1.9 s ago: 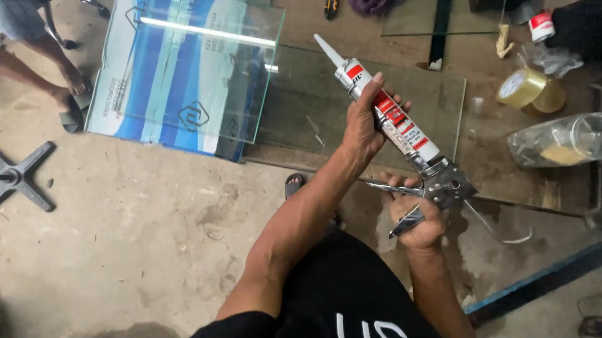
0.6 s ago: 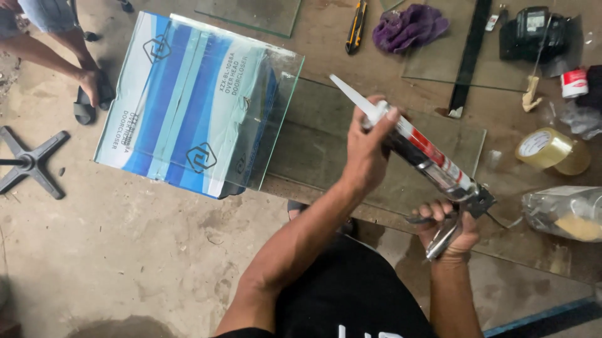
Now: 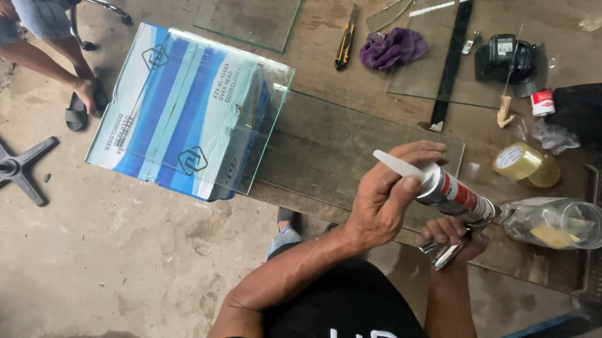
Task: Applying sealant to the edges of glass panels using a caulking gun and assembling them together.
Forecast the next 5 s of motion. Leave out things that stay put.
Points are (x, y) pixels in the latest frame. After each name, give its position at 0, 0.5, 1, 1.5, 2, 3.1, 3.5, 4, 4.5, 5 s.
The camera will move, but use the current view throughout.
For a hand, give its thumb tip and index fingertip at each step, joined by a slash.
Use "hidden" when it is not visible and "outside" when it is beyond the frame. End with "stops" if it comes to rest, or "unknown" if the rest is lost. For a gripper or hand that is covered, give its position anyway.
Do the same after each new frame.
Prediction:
caulking gun with white and red sealant cartridge: (463, 203) (458, 202) (421, 188) (395, 177) (390, 154) (384, 140) stops
left hand: (418, 177)/(440, 154) (411, 159)/(412, 152) (344, 115)/(358, 127) (326, 113)/(340, 112) (342, 90)/(333, 96) (316, 79)/(305, 73) (315, 84)/(301, 76) stops
right hand: (481, 242)/(464, 236) (483, 251)/(468, 245) (449, 246)/(435, 238) (415, 233)/(403, 220) (411, 203)/(399, 193) (412, 186)/(397, 188) (408, 190)/(394, 191) stops

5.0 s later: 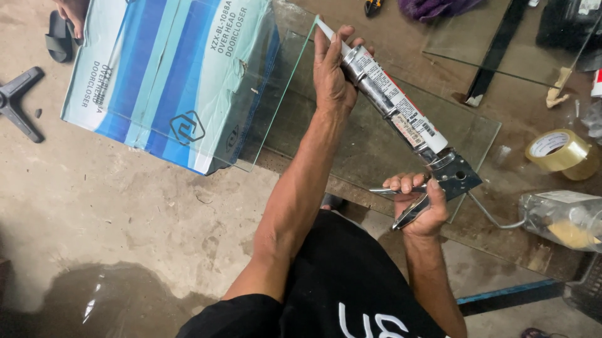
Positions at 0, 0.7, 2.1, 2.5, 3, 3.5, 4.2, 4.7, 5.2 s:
caulking gun with white and red sealant cartridge: (410, 123) (409, 128) (408, 137) (406, 139) (404, 142) (404, 144) (401, 148) (400, 150) (399, 154)
left hand: (337, 37)/(322, 17) (335, 44)/(323, 23) (334, 50)/(320, 30) (332, 55)/(319, 34) (330, 58)/(318, 36) (329, 60)/(316, 39) (327, 66)/(315, 45) (325, 68)/(312, 46) (325, 72)/(310, 49)
right hand: (433, 183)/(415, 186) (432, 186)/(414, 189) (430, 194)/(413, 198) (429, 196)/(412, 200) (427, 199)/(410, 203) (426, 201)/(408, 204) (424, 204)/(408, 209) (423, 206)/(407, 211) (423, 209)/(406, 215)

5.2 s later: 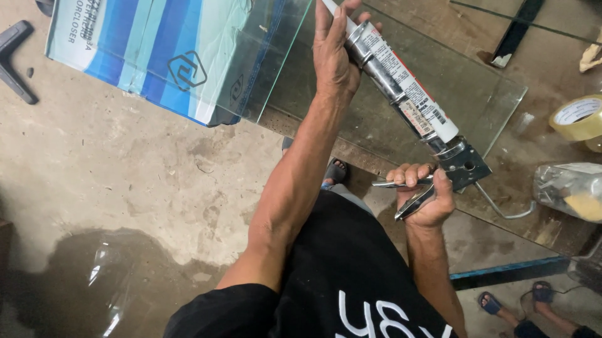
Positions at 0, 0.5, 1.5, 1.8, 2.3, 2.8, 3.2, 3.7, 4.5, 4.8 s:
caulking gun with white and red sealant cartridge: (418, 111) (415, 115) (412, 122) (411, 123) (408, 128) (404, 132) (403, 135) (402, 138) (399, 144) (397, 147)
left hand: (340, 14)/outside (337, 19)/outside (334, 27)/(320, 1) (333, 30)/(320, 5) (329, 36)/(315, 9) (326, 42)/(310, 15) (325, 44)/(311, 18) (324, 50)/(306, 22) (318, 60)/(302, 33) (318, 62)/(300, 34)
right hand: (439, 172)/(421, 178) (436, 175)/(417, 182) (434, 182)/(415, 188) (434, 183)/(416, 189) (432, 187)/(413, 193) (429, 190)/(409, 197) (429, 192)/(408, 199) (428, 194)/(408, 202) (426, 201)/(407, 208) (426, 203)/(407, 211)

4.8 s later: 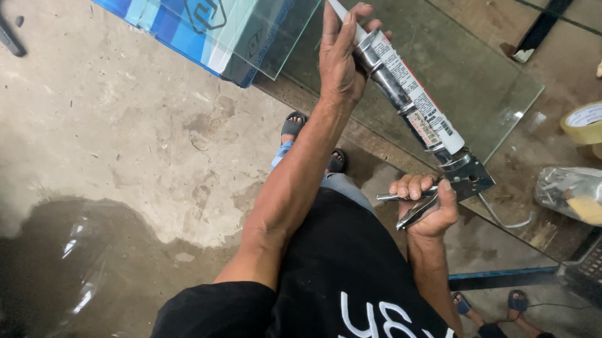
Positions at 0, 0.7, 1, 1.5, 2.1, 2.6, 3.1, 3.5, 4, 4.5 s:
caulking gun with white and red sealant cartridge: (423, 120) (418, 126) (418, 128) (416, 132) (413, 138) (410, 142) (409, 145) (407, 150) (405, 152) (401, 154)
left hand: (350, 21)/outside (345, 30)/outside (343, 32)/(329, 3) (340, 39)/(322, 7) (336, 46)/(319, 15) (331, 53)/(317, 22) (329, 58)/(310, 28) (325, 63)/(310, 34) (322, 69)/(305, 39) (318, 74)/(299, 45)
right hand: (444, 183)/(423, 189) (440, 188)/(420, 194) (440, 188)/(419, 196) (438, 192)/(419, 200) (436, 197)/(415, 205) (435, 200)/(414, 207) (434, 202)/(414, 211) (433, 205)/(413, 215) (432, 207)/(413, 216) (430, 209)/(410, 219)

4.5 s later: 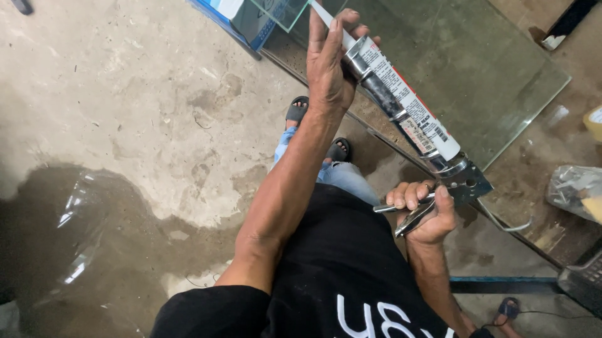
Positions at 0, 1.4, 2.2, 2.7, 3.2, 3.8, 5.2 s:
caulking gun with white and red sealant cartridge: (417, 126) (403, 141) (397, 146) (393, 152) (387, 156) (374, 159) (352, 164)
left hand: (336, 30)/outside (325, 41)/(308, 6) (319, 48)/(303, 14) (315, 54)/(298, 18) (310, 57)/(294, 23) (306, 60)/(291, 25) (256, 40)/(293, 31)
right hand: (441, 189)/(418, 198) (429, 205)/(406, 213) (423, 210)/(400, 218) (417, 215)/(395, 223) (412, 218)/(390, 227) (400, 216)/(379, 226) (383, 225)/(359, 237)

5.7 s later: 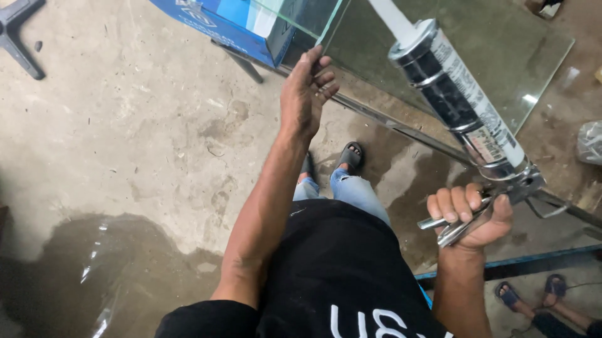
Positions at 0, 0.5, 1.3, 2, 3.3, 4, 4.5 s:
caulking gun with white and red sealant cartridge: (478, 131) (492, 129) (500, 136) outside outside outside outside
left hand: (307, 55)/(322, 48) (295, 49)/(318, 45) (218, 61)/(236, 65) (440, 75)/(429, 83) outside outside outside
right hand: (502, 199)/(475, 211) (513, 198)/(484, 207) (517, 203)/(489, 211) (601, 230)/(577, 228) outside outside outside

